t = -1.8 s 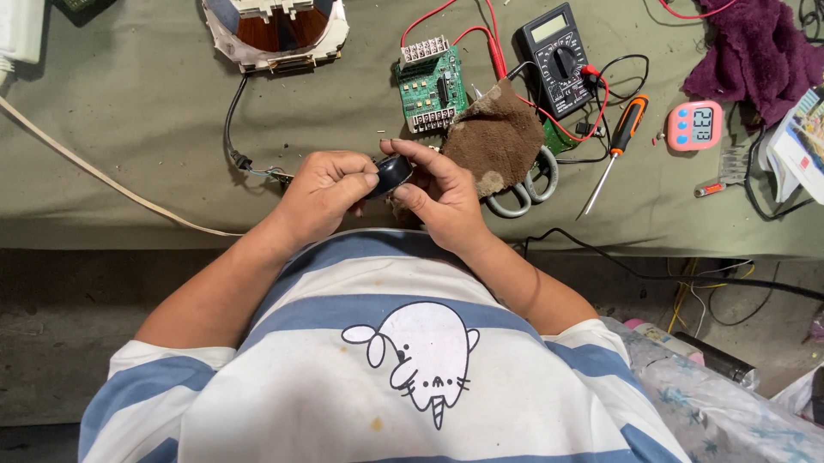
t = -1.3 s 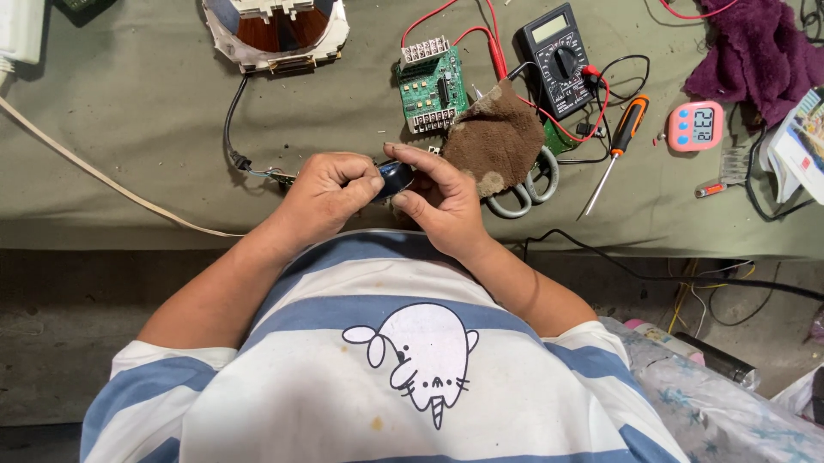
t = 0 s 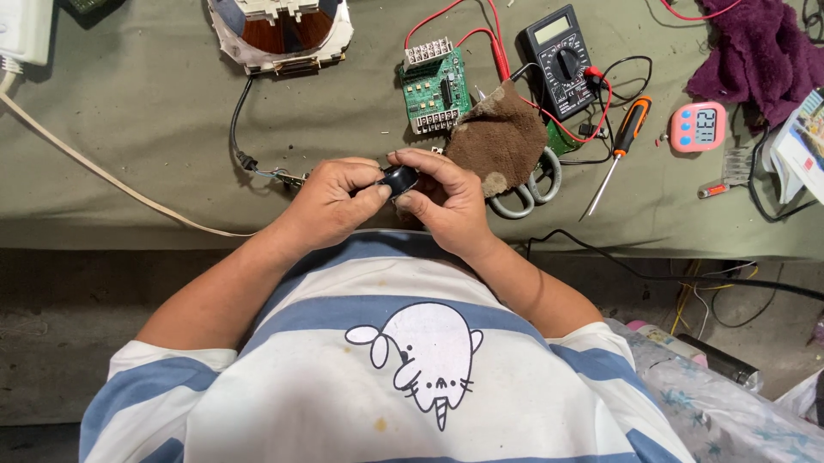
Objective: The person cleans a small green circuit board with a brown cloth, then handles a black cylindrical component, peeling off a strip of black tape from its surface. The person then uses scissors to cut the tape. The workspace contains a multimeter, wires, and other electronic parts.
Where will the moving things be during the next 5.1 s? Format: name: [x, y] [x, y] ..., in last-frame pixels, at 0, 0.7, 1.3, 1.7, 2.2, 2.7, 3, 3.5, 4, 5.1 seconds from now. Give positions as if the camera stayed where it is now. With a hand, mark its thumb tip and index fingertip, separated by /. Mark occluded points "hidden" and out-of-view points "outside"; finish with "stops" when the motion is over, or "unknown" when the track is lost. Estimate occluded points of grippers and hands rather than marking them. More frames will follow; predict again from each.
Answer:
roll of black electrical tape: [399, 179] [400, 179] [388, 156] [387, 155] [394, 162] [392, 182] [393, 185] [392, 187] stops
left hand: [385, 185]/[361, 209] [388, 184]/[370, 206] [392, 187]/[393, 181] [394, 186]/[394, 176] [394, 187]/[401, 179] [384, 177]/[381, 169] [382, 162]/[383, 163] stops
right hand: [394, 197]/[399, 156] [393, 198]/[401, 155] [400, 180]/[400, 150] [405, 178]/[402, 160] [412, 179]/[402, 167] [403, 186]/[395, 181] [405, 192]/[394, 192] [404, 195]/[395, 198] [402, 201]/[394, 200] [405, 203]/[394, 204]

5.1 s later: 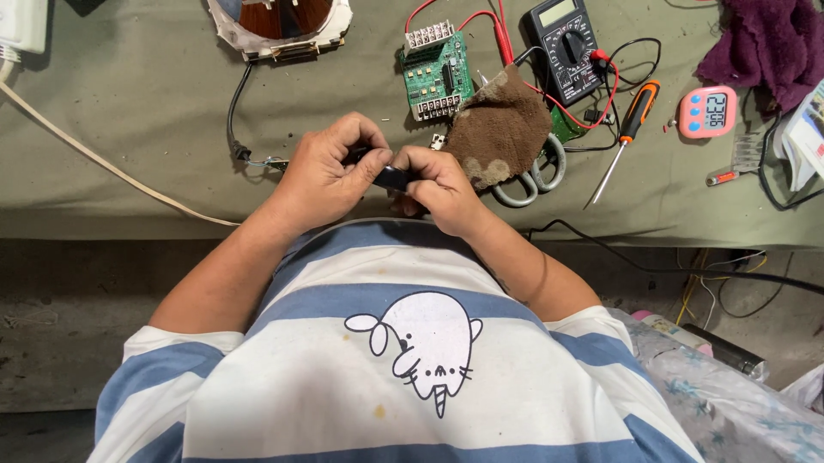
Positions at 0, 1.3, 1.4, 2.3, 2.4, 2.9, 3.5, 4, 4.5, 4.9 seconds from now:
roll of black electrical tape: [386, 174] [386, 175] [384, 174] [387, 148] [397, 134] [398, 130] [400, 122] stops
left hand: [385, 146]/[383, 149] [386, 150]/[384, 152] [385, 149]/[383, 152] [373, 137]/[367, 115] [369, 137]/[365, 114] [388, 144]/[385, 135] [386, 137]/[380, 132] [383, 138]/[381, 143] [380, 136]/[386, 141] [379, 133]/[378, 124]
right hand: [405, 190]/[394, 191] [401, 188]/[395, 189] [399, 189]/[396, 187] [397, 179]/[394, 163] [396, 171]/[391, 149] [396, 166]/[391, 138] [396, 156]/[390, 130] stops

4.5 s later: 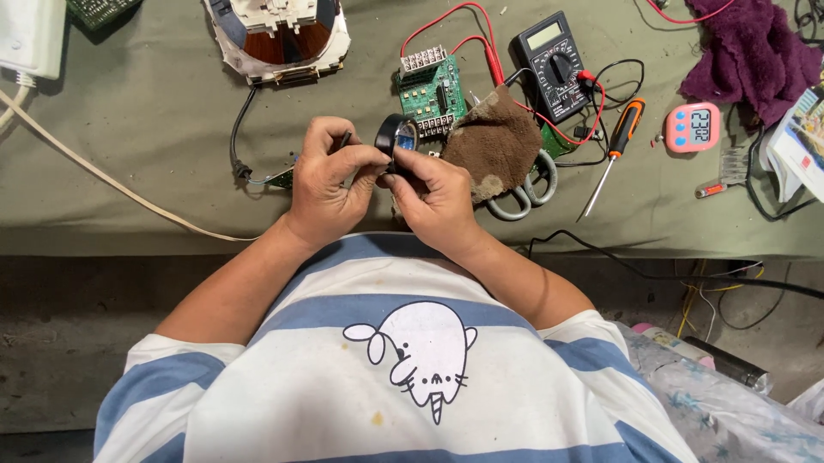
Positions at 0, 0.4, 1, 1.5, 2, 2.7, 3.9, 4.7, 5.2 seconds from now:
roll of black electrical tape: [397, 141] [399, 139] [410, 138] [404, 139] [400, 140] [397, 142] [382, 155] [403, 178] [402, 169]
small circuit board with black cables: [283, 179] [274, 185] [267, 188] [266, 182] [267, 182] [270, 185] [278, 184] [279, 184] [274, 148]
left hand: [378, 155]/[383, 160] [376, 152]/[375, 144] [372, 152]/[372, 145] [365, 151]/[364, 152] [359, 159]/[360, 168] [380, 151]/[378, 132] [372, 161]/[374, 158] [384, 157]/[388, 147] [365, 157]/[367, 158]
right hand: [394, 175]/[387, 150] [393, 175]/[389, 147] [397, 170]/[393, 142] [392, 171]/[389, 145] [392, 171]/[387, 149] [393, 177]/[393, 146] [380, 181]/[391, 142] [390, 192]/[396, 156] [378, 173]/[383, 144]

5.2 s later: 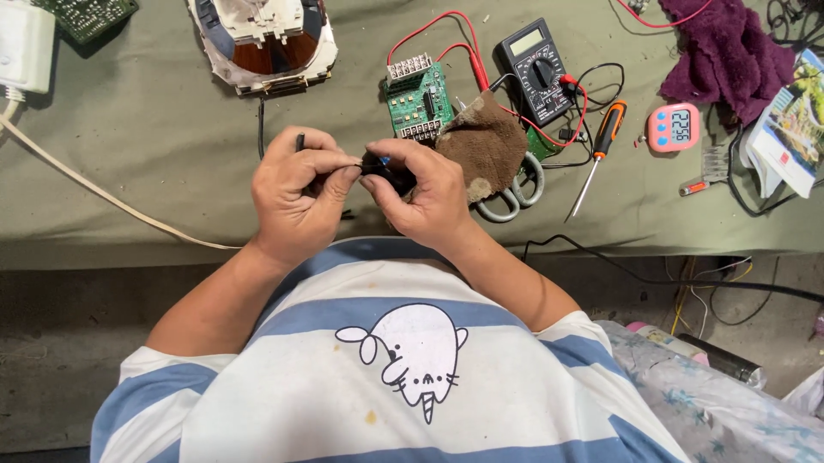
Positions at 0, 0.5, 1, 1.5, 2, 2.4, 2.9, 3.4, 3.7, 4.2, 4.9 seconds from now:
roll of black electrical tape: [390, 172] [417, 166] [411, 169] [403, 183] [404, 195] [406, 196] [406, 196] [407, 193] stops
small circuit board with black cables: [264, 154] [265, 192] [309, 177] [261, 172] [264, 188] [263, 187] [265, 186] [270, 190] [271, 193] [328, 193] [340, 186]
left hand: [353, 161]/[355, 162] [344, 175]/[348, 131] [349, 159]/[355, 143] [359, 178]/[363, 169] [359, 197]/[370, 181] [365, 202]/[371, 194] [366, 202]/[372, 197] [372, 209]/[376, 207] [372, 203]/[382, 190] [360, 179]/[371, 172] [368, 180]/[372, 178]
right hand: [366, 177]/[371, 148] [402, 163]/[402, 152] [404, 166]/[406, 156] [385, 185]/[387, 174] [385, 200]/[389, 185] [388, 201]/[392, 188] [389, 197]/[390, 186] [394, 190]/[392, 184] [394, 188]/[392, 181] [387, 194]/[387, 162] [388, 192]/[396, 153]

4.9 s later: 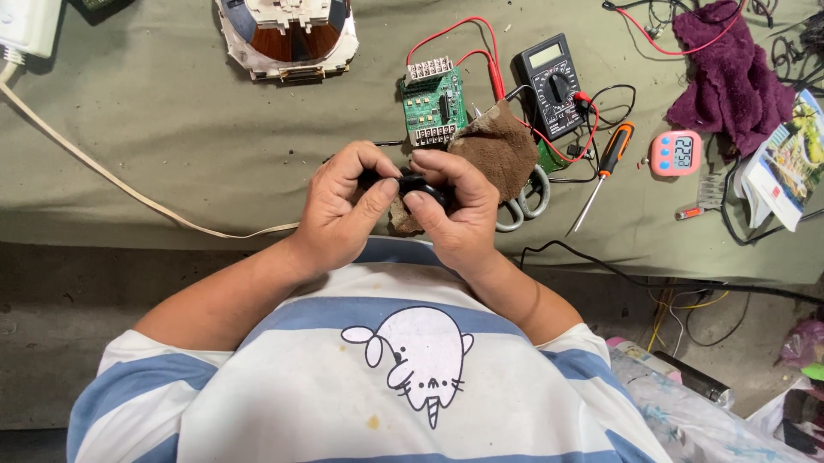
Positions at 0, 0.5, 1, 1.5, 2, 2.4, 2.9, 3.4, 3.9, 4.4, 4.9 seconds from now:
roll of black electrical tape: [426, 192] [434, 197] [432, 198] [415, 175] [403, 163] [402, 160] [427, 130] [439, 127] [438, 130] [437, 131] [443, 140]
left hand: [392, 180]/[394, 178] [397, 188]/[397, 183] [405, 193]/[403, 188] [396, 173]/[400, 172] [388, 165]/[391, 169] [387, 170]/[392, 179] [398, 184]/[389, 197] [393, 180]/[397, 187] [402, 184]/[395, 195] [409, 195]/[399, 205] [400, 176]/[420, 168]
right hand: [409, 194]/[421, 155] [411, 192]/[413, 179] [421, 199]/[414, 183] [415, 198]/[445, 136] [402, 203]/[438, 121] [403, 197]/[432, 121] [434, 166]/[477, 66] [451, 161]/[480, 61] [444, 166]/[480, 63] [436, 155]/[490, 53] [442, 179]/[506, 83]

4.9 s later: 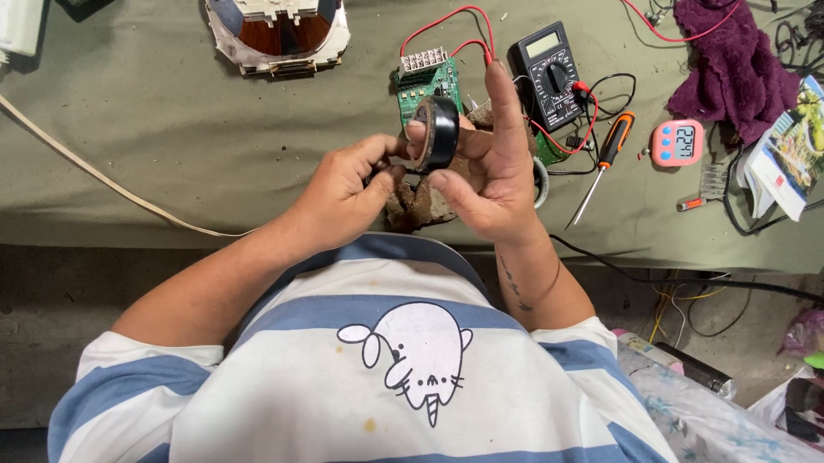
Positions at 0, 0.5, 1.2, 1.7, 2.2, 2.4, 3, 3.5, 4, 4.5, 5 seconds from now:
roll of black electrical tape: [434, 134] [431, 120] [367, 81] [386, 103] [374, 95] [371, 83] [392, 96] [375, 73] [404, 92] [424, 116] [396, 114]
brown cloth: [463, 170] [463, 170] [464, 170] [457, 175] [433, 185] stops
gray-handled scissors: [539, 184] [539, 184] [539, 184] [539, 184] [523, 157] [520, 162] [503, 168] [577, 180] [475, 198] [488, 188] [487, 143]
left hand: [392, 172]/[413, 163] [404, 175]/[412, 180] [350, 110]/[366, 96] [361, 135]/[378, 122] [351, 131]/[372, 118] [351, 126]/[371, 113] [358, 138]/[374, 130] [347, 122]/[360, 120] [369, 130]/[377, 135] [381, 148]/[388, 156] [368, 89]/[371, 79]
right hand: [434, 174]/[498, 73] [431, 152]/[483, 58] [493, 163]/[499, 160] [489, 150]/[499, 140] [483, 178]/[485, 164] [485, 204]/[489, 168] [506, 199]/[517, 163] [533, 198]/[530, 186] [474, 234]/[425, 229] [473, 220]/[443, 238] [466, 189]/[486, 154]

